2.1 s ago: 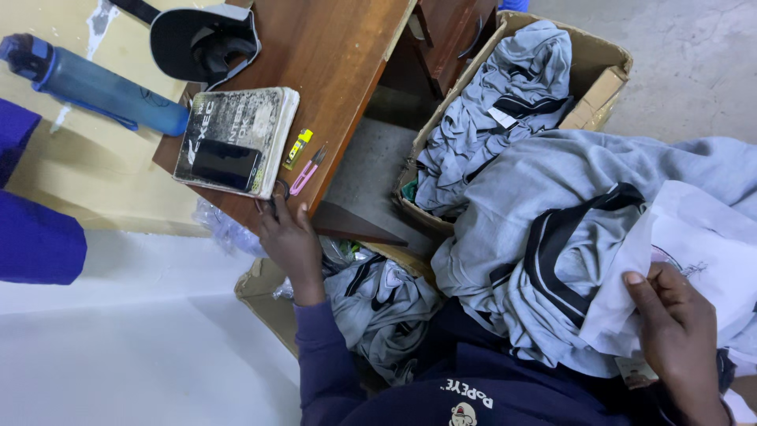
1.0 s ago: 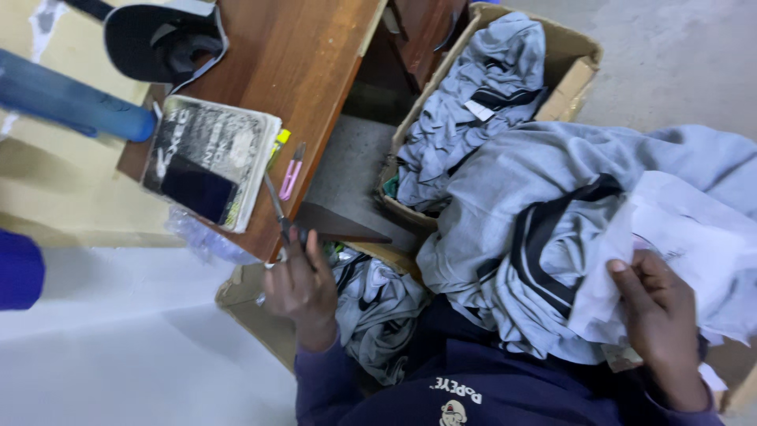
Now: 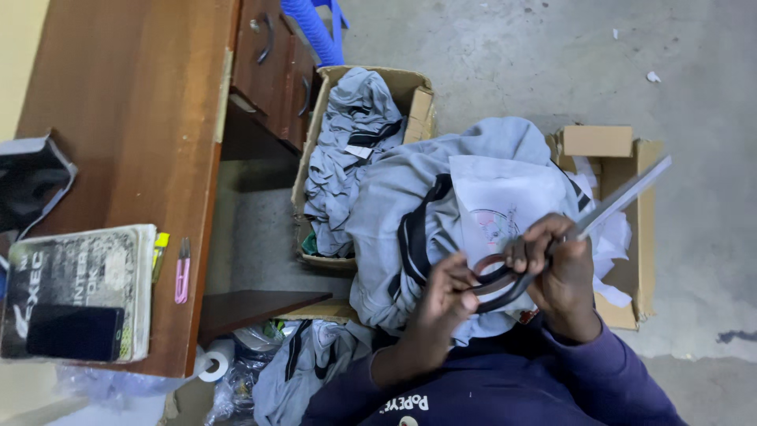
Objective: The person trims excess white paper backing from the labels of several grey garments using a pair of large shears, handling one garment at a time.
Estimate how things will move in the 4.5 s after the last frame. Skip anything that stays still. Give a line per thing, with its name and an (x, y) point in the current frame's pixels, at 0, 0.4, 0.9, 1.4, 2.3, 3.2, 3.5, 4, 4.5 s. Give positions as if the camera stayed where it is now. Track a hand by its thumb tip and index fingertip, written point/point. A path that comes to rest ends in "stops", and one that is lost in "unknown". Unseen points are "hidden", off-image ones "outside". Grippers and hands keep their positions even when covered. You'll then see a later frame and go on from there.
large black-handled shears: (565, 239) (528, 240) (445, 251) (378, 230) (415, 178) (448, 292) (448, 280) (452, 261) (418, 258)
grey polo shirt with black trim: (432, 219) (432, 219) (435, 216) (442, 219) (451, 229) (440, 215) (428, 221) (431, 222) (443, 209)
white paper backing: (506, 213) (506, 213) (502, 229) (512, 221) (515, 166) (526, 155) (517, 163) (509, 197) (509, 218)
left hand: (466, 296)/(470, 268) (484, 284)/(472, 264) (459, 270)/(452, 247) (427, 273)/(420, 264) (454, 225)/(454, 205) (442, 346)/(435, 336) (446, 335)/(432, 328) (453, 317)/(441, 300) (375, 291)/(374, 277)
right hand: (568, 247)/(526, 244) (530, 233)/(487, 223) (518, 241)/(515, 217) (434, 256)/(471, 246) (478, 191)/(477, 197) (510, 192)/(516, 215) (499, 215)/(502, 225) (482, 256)/(492, 265) (556, 228)/(508, 216)

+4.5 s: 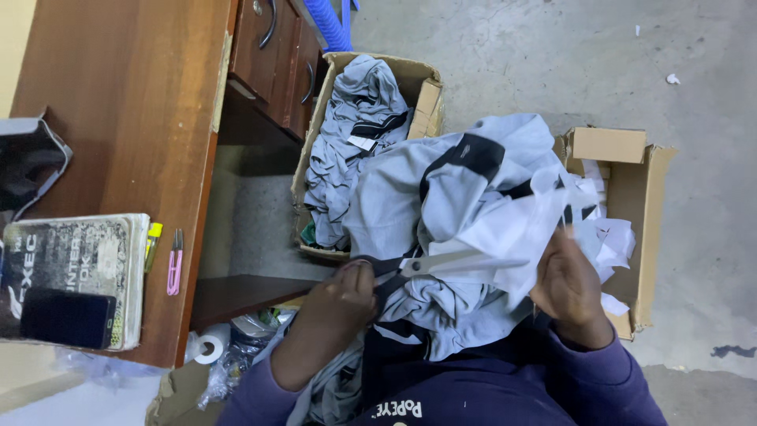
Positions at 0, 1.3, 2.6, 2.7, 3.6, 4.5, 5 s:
large black-handled shears: (414, 266) (435, 292) (403, 304) (392, 306) (394, 311) (403, 309) (402, 306)
white paper backing: (511, 237) (540, 256) (553, 243) (503, 228) (505, 248) (503, 265) (486, 288)
left hand: (369, 296)/(369, 282) (401, 330)/(406, 312) (365, 344)/(374, 326) (362, 347)/(375, 333) (368, 359)/(369, 342) (380, 354)/(382, 325) (381, 351)/(381, 325)
right hand: (559, 246)/(510, 229) (497, 300)/(501, 305) (523, 261)/(527, 247) (484, 253)/(488, 246) (484, 295)/(479, 279) (465, 313)/(455, 296) (461, 316)/(450, 287)

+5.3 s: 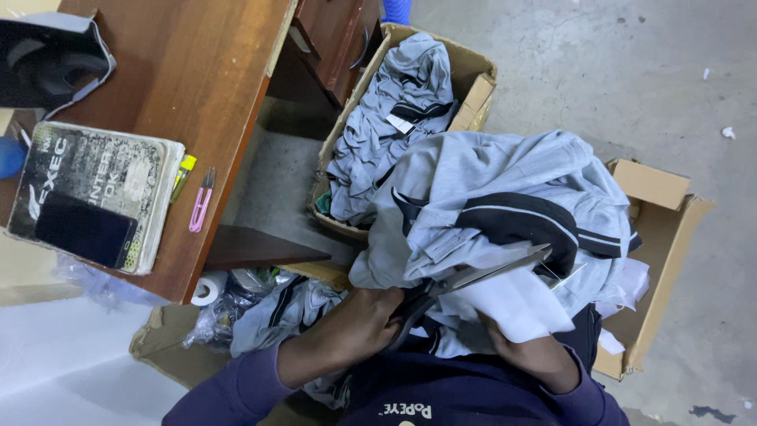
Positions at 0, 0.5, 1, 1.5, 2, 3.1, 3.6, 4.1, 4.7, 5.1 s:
large black-handled shears: (438, 288) (443, 164) (544, 129) (537, 110) (470, 204) (494, 240) (456, 313) (453, 300) (465, 282) (476, 257)
grey polo shirt with black trim: (485, 219) (501, 247) (500, 247) (508, 235) (507, 229) (513, 219) (521, 231) (496, 231) (489, 230) (506, 227)
white paper backing: (518, 298) (650, 282) (582, 283) (622, 253) (573, 266) (596, 296) (566, 288) (535, 295) (527, 298) (522, 291)
left hand: (398, 325)/(397, 315) (457, 220)/(445, 197) (511, 185)/(511, 175) (524, 177)/(513, 165) (499, 269)/(491, 236) (506, 286)/(504, 251) (423, 362)/(428, 335) (440, 349)/(440, 299) (448, 326)/(446, 301) (453, 301)/(454, 282)
right hand: (513, 309)/(503, 280) (602, 306)/(640, 283) (542, 297)/(566, 271) (574, 254)/(590, 248) (569, 229)/(566, 223) (554, 315)/(569, 273) (563, 274)/(565, 246) (523, 284)/(531, 259) (506, 285)/(514, 280) (498, 280)/(501, 260)

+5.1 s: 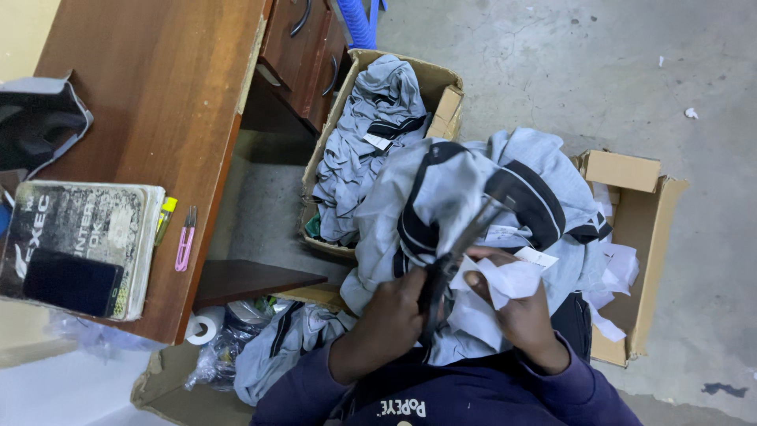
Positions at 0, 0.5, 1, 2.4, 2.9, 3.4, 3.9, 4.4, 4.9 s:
large black-handled shears: (450, 263) (434, 172) (250, 348) (475, 240) (350, 200) (437, 250) (348, 197) (434, 239) (401, 202)
grey polo shirt with black trim: (455, 231) (473, 247) (319, 327) (321, 318) stops
grey polo shirt with black trim: hidden hidden (477, 239) (513, 224) (481, 244) (499, 244) (485, 236) (483, 242) (476, 249)
white paper backing: (497, 290) (558, 286) (557, 273) hidden hidden hidden hidden hidden hidden
white paper backing: hidden hidden hidden hidden hidden hidden (428, 288) (491, 208) (513, 212)
left hand: (433, 308)/(432, 289) (435, 219)/(420, 187) (244, 391)/(237, 369) (500, 318)/(488, 273) (423, 276)/(434, 235) (463, 325)/(480, 263) (392, 235)/(387, 219) (456, 285)/(448, 272) (454, 257)/(440, 235)
right hand: (472, 282)/(474, 262) (563, 270)/(549, 248) (568, 251)/(551, 236) (515, 293)/(521, 288) (562, 262)/(578, 258) (464, 265)/(451, 246) (470, 232)/(480, 204) (544, 210)/(554, 201) (540, 202)/(556, 204)

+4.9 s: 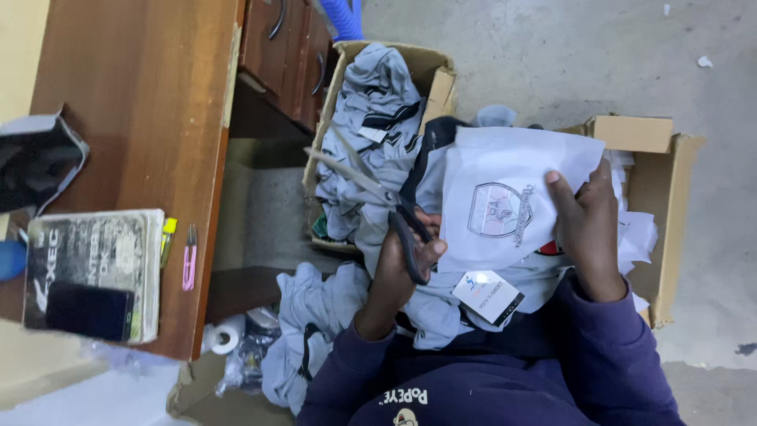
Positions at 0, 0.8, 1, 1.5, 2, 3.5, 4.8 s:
large black-handled shears: (392, 198) (460, 243) (458, 300) (439, 320) (460, 297) (418, 289) (416, 304)
grey polo shirt with black trim: (473, 237) (473, 219) (473, 212) (475, 216) (473, 217) (473, 216) (461, 215)
white paper backing: (509, 195) (504, 190) (531, 207) (522, 204) (516, 227) (517, 269) (488, 277)
left hand: (450, 248)/(435, 226) (487, 311)/(496, 300) (464, 355)/(460, 349) (425, 371)/(422, 359) (448, 353)/(437, 335) (369, 305)/(370, 308) (389, 348)/(395, 312)
right hand: (534, 182)/(552, 182) (486, 242)/(499, 269) (527, 239)/(514, 243) (520, 240)/(506, 233) (502, 260)/(492, 264) (568, 266)/(517, 249) (473, 313)/(483, 271)

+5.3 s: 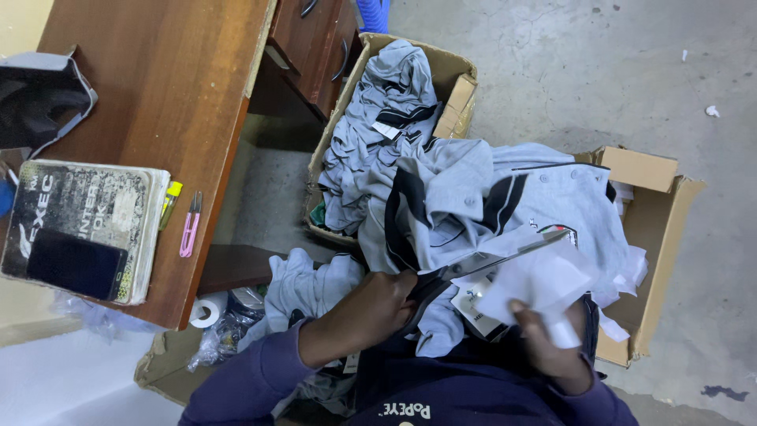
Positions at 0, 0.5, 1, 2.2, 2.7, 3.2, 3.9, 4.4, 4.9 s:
large black-handled shears: (440, 275) (406, 255) (472, 212) (396, 165) (432, 302) (421, 321) (434, 316) (444, 300) (439, 300)
grey polo shirt with black trim: (479, 219) (488, 226) (496, 233) (501, 230) (483, 232) (467, 235) (462, 232) stops
white paper backing: (538, 282) (604, 240) (604, 277) (481, 246) (496, 227) (498, 234) (497, 235) (495, 257) (488, 268)
left hand: (410, 313)/(408, 302) (420, 305)/(416, 289) (478, 267)/(460, 244) (431, 227)/(427, 210) (415, 340)/(411, 318) (414, 381)/(415, 364) (430, 373)/(421, 355) (439, 347)/(426, 329) (435, 342)/(428, 324)
right hand: (518, 311)/(525, 320) (615, 261)/(635, 232) (600, 293)/(585, 262) (519, 266)/(507, 270) (525, 221)/(493, 215) (529, 235)/(499, 222) (525, 242)/(498, 225) (517, 276)/(517, 260) (503, 296)/(506, 261)

